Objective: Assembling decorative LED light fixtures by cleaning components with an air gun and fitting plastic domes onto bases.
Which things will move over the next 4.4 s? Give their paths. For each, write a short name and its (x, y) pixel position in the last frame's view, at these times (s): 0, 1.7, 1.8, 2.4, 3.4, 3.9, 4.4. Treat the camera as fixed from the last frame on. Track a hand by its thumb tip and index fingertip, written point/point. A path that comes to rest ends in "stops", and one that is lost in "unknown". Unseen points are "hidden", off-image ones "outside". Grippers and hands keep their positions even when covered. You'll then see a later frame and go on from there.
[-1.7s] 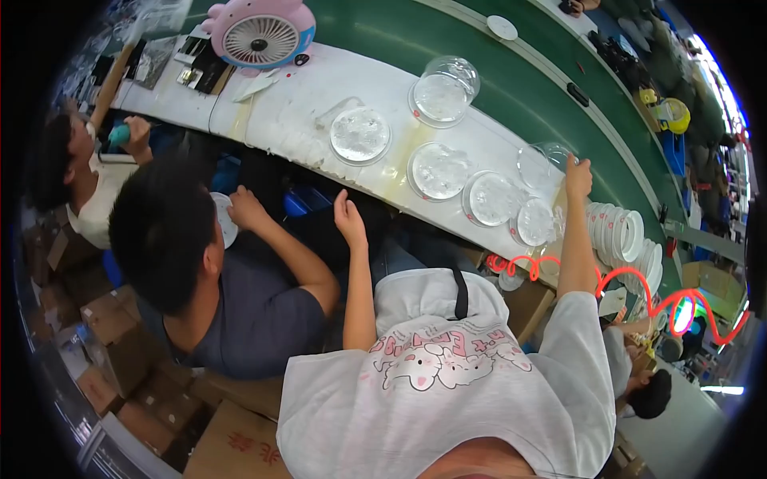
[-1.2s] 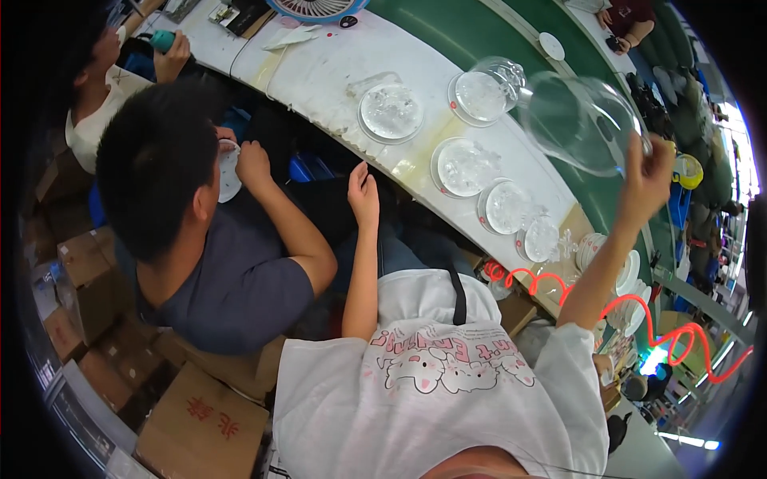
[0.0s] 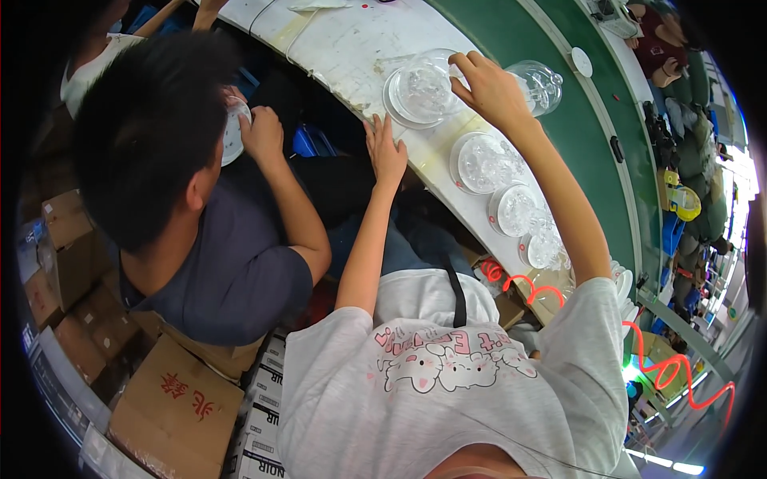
right hand: (454, 77)/(456, 62) (442, 77)/(458, 69) (441, 78)/(458, 70) (432, 75)/(443, 67) (557, 323)/(558, 325) (568, 293)/(570, 298) (579, 320)/(577, 326)

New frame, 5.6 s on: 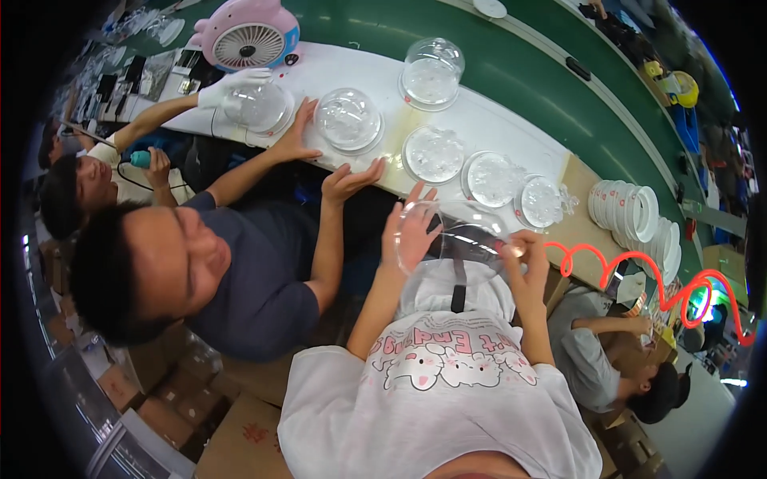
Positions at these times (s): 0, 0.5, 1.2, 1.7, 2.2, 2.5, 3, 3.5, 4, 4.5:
clear plastic dome with knob: (455, 237) (501, 237) (484, 146) (438, 148) (430, 150) stops
left hand: (399, 203)/(422, 184) (461, 215)/(464, 188) (421, 190)/(391, 157) (428, 180)/(405, 151) stops
right hand: (506, 249)/(515, 238) (558, 242)/(558, 245) (533, 133)/(543, 142) (451, 124)/(471, 118) (435, 133)/(451, 126) (432, 136)/(446, 131) (434, 139)/(445, 134) stops

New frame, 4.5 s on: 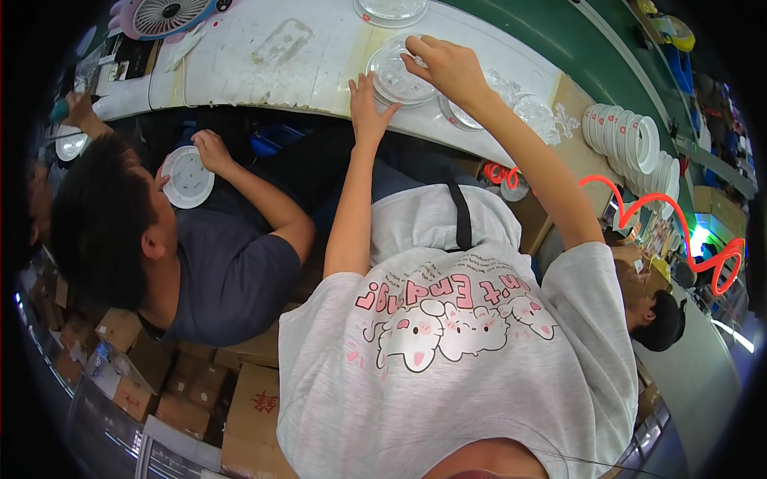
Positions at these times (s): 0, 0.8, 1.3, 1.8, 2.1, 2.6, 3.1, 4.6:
clear plastic dome with knob: (403, 67) (397, 71) (380, 73) (384, 71) (394, 62) stops
white round base with crystal ornament: (400, 74) (403, 75) (397, 70) (408, 55) (426, 35) (421, 21) (414, 26) (413, 22)
left hand: (400, 105)/(371, 72) (388, 107)/(353, 75) (384, 107)/(350, 82) (338, 41)/(351, 41) (357, 42)/(364, 44) (362, 54)/(362, 52) (328, 57)/(338, 57) (406, 98)/(354, 49)
right hand: (406, 56)/(419, 51) (438, 100)/(434, 95) (399, 122)/(416, 92) (428, 63)/(423, 62) (408, 61)/(418, 49) (406, 66)/(419, 51) (417, 60)/(411, 52) (407, 53)/(406, 53)

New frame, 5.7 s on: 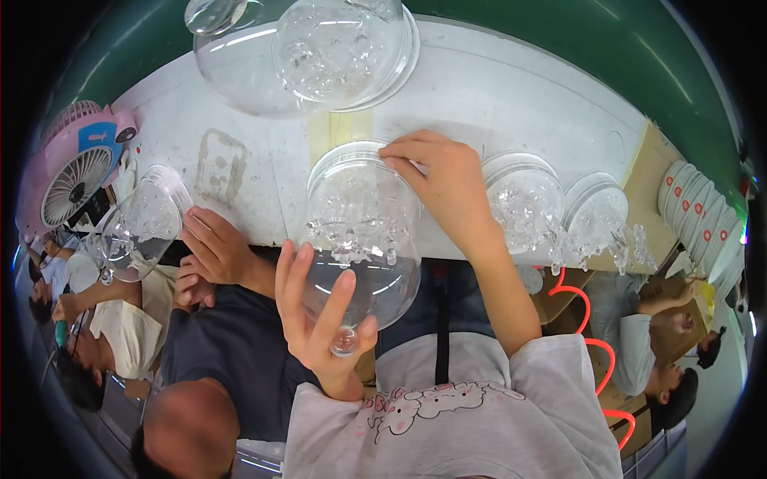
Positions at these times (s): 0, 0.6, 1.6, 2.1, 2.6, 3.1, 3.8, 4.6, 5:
clear plastic dome with knob: (358, 249) (361, 309) (394, 360) (249, 395) (188, 451) (198, 473) stops
white round base with crystal ornament: (362, 194) (363, 197) (372, 199) (296, 207) (246, 316) (264, 449) stops
left hand: (377, 314)/(347, 273) (364, 300)/(339, 260) (356, 283)/(333, 241) (225, 244)/(205, 222) (256, 301)/(231, 277) (448, 300)/(449, 279) (472, 341)/(477, 328) (493, 332)/(497, 314) (484, 332)/(489, 315)
right hand: (396, 162)/(391, 151) (404, 175)/(395, 162) (418, 163)/(413, 158) (437, 259)/(432, 219) (464, 326)/(457, 312) (508, 321)/(504, 310) (532, 329)/(531, 320) (542, 327)/(541, 317) (541, 323)/(541, 314)

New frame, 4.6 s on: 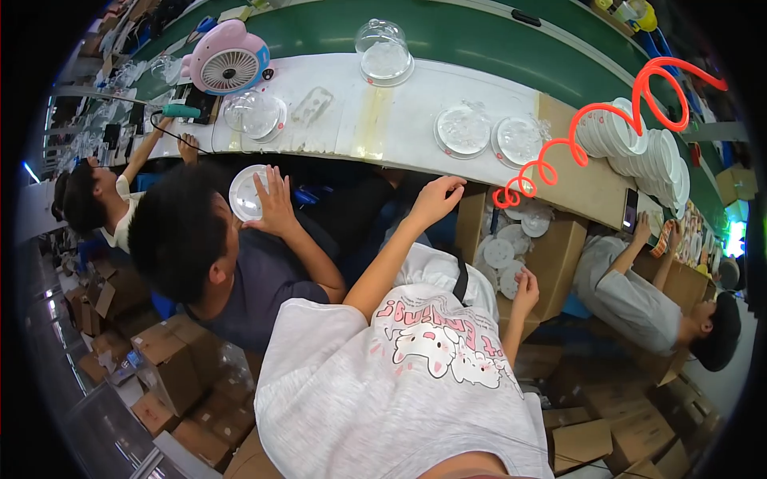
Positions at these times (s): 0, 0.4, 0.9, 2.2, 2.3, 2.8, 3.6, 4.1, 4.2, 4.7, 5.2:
blue air gun with orange coiled hose: (494, 220) (494, 220) (494, 220) (494, 220) (494, 220) (494, 220) (495, 224) (500, 239) (501, 255) (457, 249) (468, 251)
left hand: (462, 190)/(463, 182) (455, 190)/(457, 183) (462, 208)/(464, 200) (480, 81)/(480, 80) (479, 69)/(478, 67) (534, 131)/(538, 123) (527, 172)/(531, 198) (500, 213)/(498, 226) (488, 238)/(482, 253) (315, 168)/(327, 151) (500, 213)/(484, 225)
right hand: (525, 274)/(523, 269) (523, 271)/(522, 265) (520, 279)/(519, 273) (520, 304)/(519, 299) (521, 304)/(520, 299) (509, 313)/(509, 309) (494, 313)/(493, 308) (497, 259)/(477, 251) (495, 254)/(474, 245) (471, 244)/(450, 243) (476, 267)/(475, 269)

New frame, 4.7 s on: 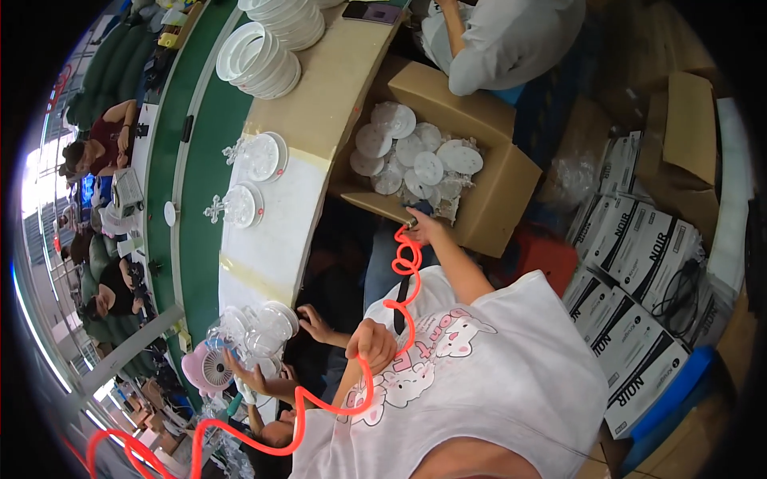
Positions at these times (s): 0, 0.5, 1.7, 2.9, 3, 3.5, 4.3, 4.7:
blue air gun with orange coiled hose: (419, 211) (435, 190) (435, 236) (461, 254) (469, 254) (471, 221) (473, 192) (472, 192)
white disc with crystal ornament: hidden hidden hidden (405, 158) (416, 174) (415, 191) stops
left hand: (268, 362)/(260, 351) (318, 231)/(338, 239) (393, 154)/(387, 159) (392, 155)/(391, 154) (394, 169)/(397, 167) (390, 192)/(396, 186) (383, 204)/(400, 180) (362, 194)/(393, 182)
right hand: (404, 208)/(401, 227) (426, 211)/(431, 210) (421, 239)/(434, 228) (429, 237)/(440, 236) (432, 233)/(441, 236) (435, 214)/(440, 220) (443, 206)/(450, 211) (437, 208)/(442, 209)

